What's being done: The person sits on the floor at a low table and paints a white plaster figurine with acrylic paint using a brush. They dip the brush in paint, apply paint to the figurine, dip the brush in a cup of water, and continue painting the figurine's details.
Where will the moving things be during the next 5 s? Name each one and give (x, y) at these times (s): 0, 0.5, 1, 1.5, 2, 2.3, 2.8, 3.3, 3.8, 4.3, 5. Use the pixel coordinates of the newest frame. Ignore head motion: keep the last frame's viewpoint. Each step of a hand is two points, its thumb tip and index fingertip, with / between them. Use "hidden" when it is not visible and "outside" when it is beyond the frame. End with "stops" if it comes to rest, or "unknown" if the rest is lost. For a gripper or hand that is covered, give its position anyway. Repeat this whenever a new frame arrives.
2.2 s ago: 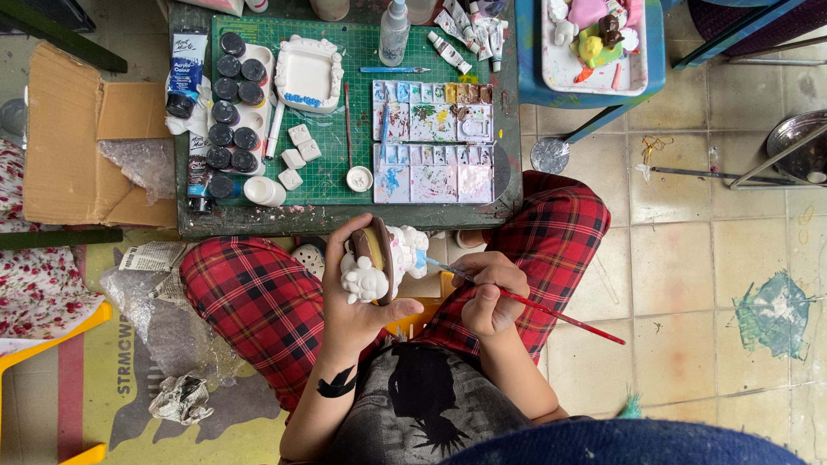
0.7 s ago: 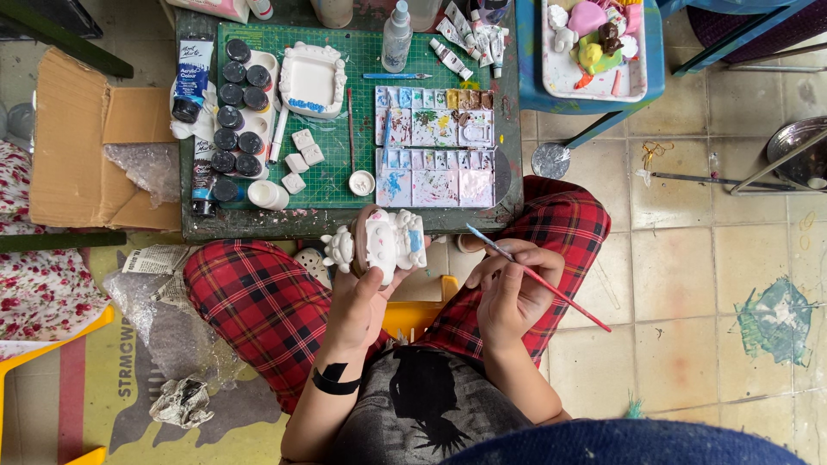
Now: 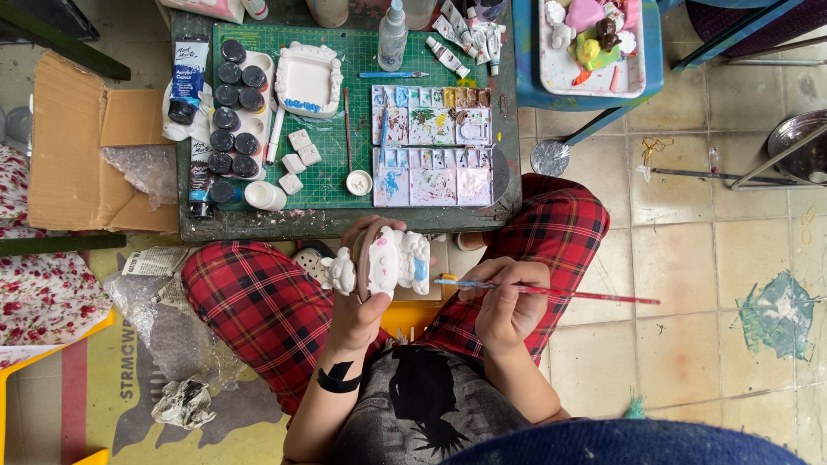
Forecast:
white plaster figurine with brown and blue paint: (380, 262) (386, 265) (385, 266) (385, 270) (386, 271) (388, 270) (388, 265) (399, 288) (402, 315) (400, 338) (401, 336)
long red paintbrush: (548, 292) (544, 316) (542, 314) (545, 305) (547, 303) (549, 303) (581, 274) (583, 308) (565, 345) (572, 371) (553, 410)
left hand: (386, 296)/(380, 220) (395, 297)/(386, 222) (398, 298)/(379, 222) (400, 302)/(375, 227) (404, 301)/(378, 228) (406, 300)/(379, 227) (419, 291)/(373, 229) (419, 330)/(380, 243) (434, 376)/(385, 272) (433, 408)/(381, 291) (430, 406)/(375, 278)
right hand: (507, 285)/(505, 277) (494, 301)/(497, 287) (496, 300)/(497, 285) (505, 292)/(501, 280) (505, 294)/(498, 283) (506, 291)/(498, 283) (547, 261)/(542, 256) (543, 282)/(547, 281) (504, 324)/(511, 316) (500, 342)/(505, 336) (493, 371)/(502, 356)

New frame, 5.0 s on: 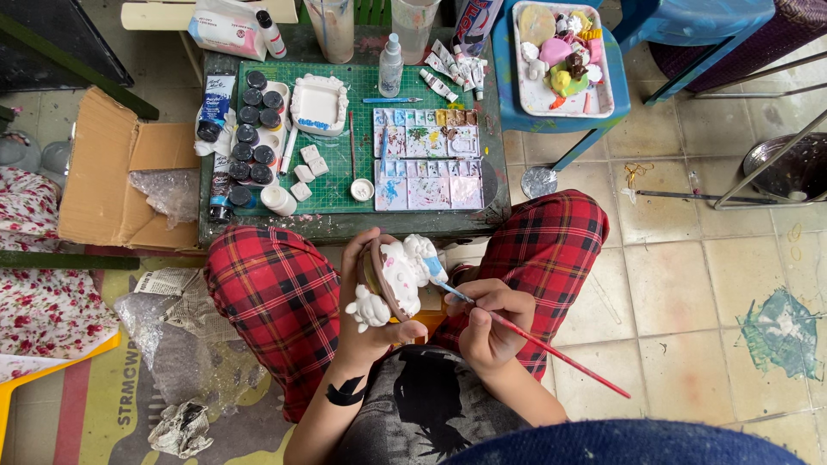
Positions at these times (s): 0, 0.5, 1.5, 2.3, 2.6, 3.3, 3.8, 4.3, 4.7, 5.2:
white plaster figurine with brown and blue paint: (397, 278) (403, 292) (412, 294) (411, 296) (417, 299) stops
long red paintbrush: (532, 340) (528, 348) (534, 335) (542, 338) (545, 335) (544, 326) (548, 323) (537, 348) (535, 343) (540, 326)
left hand: (423, 334)/(375, 234) (438, 348)/(374, 255) (452, 347)/(380, 259) (461, 340)/(383, 266) (465, 330)/(392, 273) (464, 325)/(400, 274) (464, 327)/(400, 274) (461, 319)/(398, 277) stops
right hand: (478, 309)/(487, 299) (474, 323)/(482, 312) (478, 315)/(484, 303) (480, 312)/(490, 300) (479, 308)/(485, 297) (473, 296)/(482, 289) (482, 297)/(487, 288) (472, 302)/(472, 307) (464, 301)/(466, 306) (472, 294)/(477, 287)

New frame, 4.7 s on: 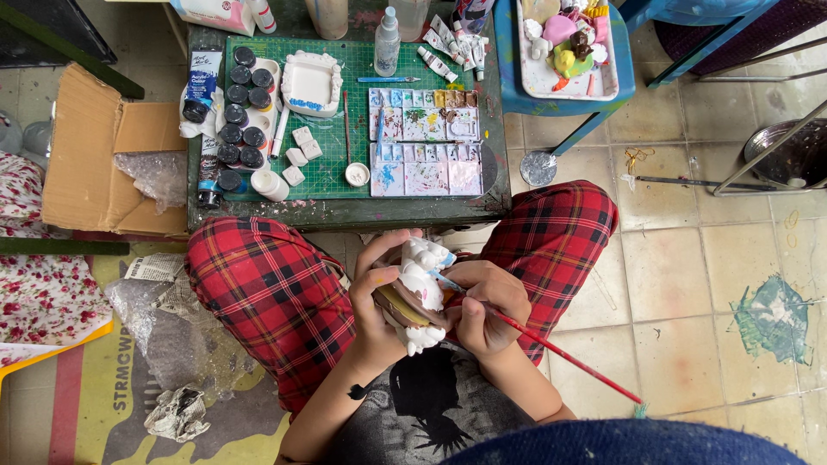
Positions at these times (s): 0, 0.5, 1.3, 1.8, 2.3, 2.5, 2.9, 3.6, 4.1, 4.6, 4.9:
long red paintbrush: (538, 338) (542, 320) (540, 328) (530, 335) (535, 314) (539, 313) (536, 317) (551, 305) (542, 316) (531, 338) (538, 335)
left hand: (460, 313)/(395, 269) (461, 312)/(397, 267) (462, 311)/(399, 263) (456, 300)/(394, 261) (458, 313)/(386, 255) (456, 315)/(386, 256) (459, 315)/(389, 257) (458, 314)/(401, 259) (458, 314)/(392, 250) stops
right hand: (464, 295)/(466, 298) (472, 286)/(477, 278) (471, 282)/(472, 282) (467, 281)/(472, 279) (468, 284)/(470, 277) (474, 286)/(477, 277) (469, 288)/(471, 280) (483, 282)/(482, 275) (476, 282)/(476, 276) (466, 288)/(473, 284) (471, 288)/(478, 281)

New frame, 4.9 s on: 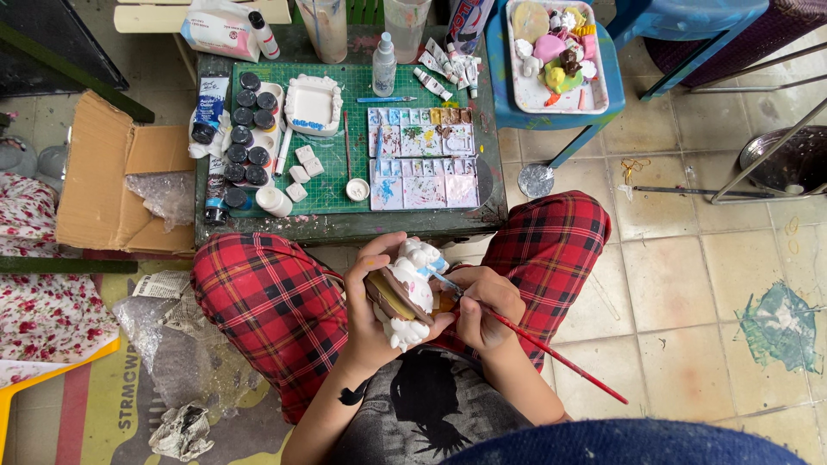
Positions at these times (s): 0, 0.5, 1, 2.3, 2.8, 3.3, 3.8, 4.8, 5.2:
white plaster figurine with brown and blue paint: (407, 291) (417, 338) outside outside outside outside (400, 448) (391, 306) (385, 278)
long red paintbrush: (529, 337) (580, 353) outside outside outside outside outside (552, 346) (542, 235)
left hand: (452, 319)/(386, 260) (471, 370)/(394, 301) outside outside outside outside outside/(338, 398) (429, 367)/(350, 252) (392, 328)/(379, 236)
right hand: (464, 293)/(471, 286) (513, 326)/(513, 310) outside outside outside outside (497, 406)/(527, 431) (482, 310)/(500, 306) (448, 271)/(457, 274)

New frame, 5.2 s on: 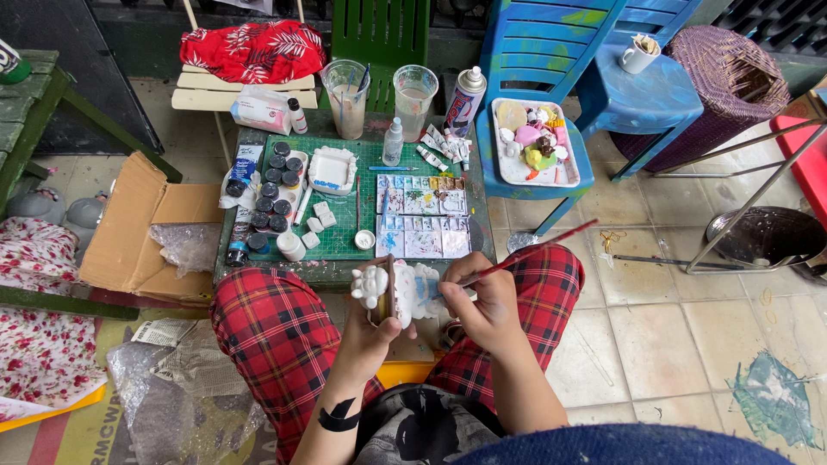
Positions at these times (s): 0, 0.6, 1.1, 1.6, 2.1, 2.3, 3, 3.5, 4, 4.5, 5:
long red paintbrush: (519, 256) (496, 248) (503, 256) (521, 286) (526, 272) (512, 273) (517, 298) (514, 306) (504, 298) (509, 309) (510, 293)
left hand: (401, 326)/(390, 260) (398, 328)/(381, 261) (407, 331)/(380, 258) (412, 336)/(378, 259) (413, 338)/(380, 257) (414, 341)/(381, 260) (411, 340)/(381, 260) (419, 339)/(378, 259) (414, 336)/(378, 257) stops
right hand: (446, 284)/(454, 288) (427, 276)/(442, 281) (432, 273)/(443, 278) (439, 279)/(452, 285) (451, 271)/(457, 280) (440, 274)/(451, 285) (439, 280)/(449, 283) (436, 283)/(446, 287) (429, 286)/(442, 288) (429, 288)/(442, 290) (435, 282)/(446, 283)

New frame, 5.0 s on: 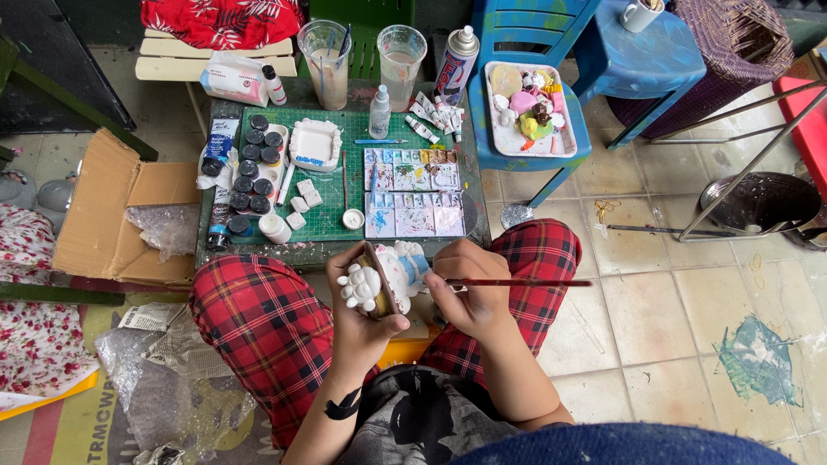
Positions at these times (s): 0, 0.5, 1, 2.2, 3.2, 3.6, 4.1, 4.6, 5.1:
white plaster figurine with brown and blue paint: (382, 278) (383, 276) (300, 220) (312, 161) (356, 156) (350, 161) stops
long red paintbrush: (507, 283) (526, 286) (499, 179) (413, 131) (460, 120) (460, 134) (438, 162) (431, 169) (426, 168)
left hand: (402, 329)/(362, 247) (401, 322)/(359, 244) (281, 226)/(290, 199) (294, 159)/(318, 155) (375, 176)/(339, 132) (360, 171)/(338, 149) (364, 180)/(329, 156) stops
right hand: (426, 272)/(438, 273) (438, 273)/(450, 273) (478, 166)/(477, 169) (393, 134)/(399, 132) (410, 138)/(411, 139) (411, 142)/(417, 140) (383, 155)/(389, 153) (378, 158)/(384, 154) (374, 159)/(379, 152)

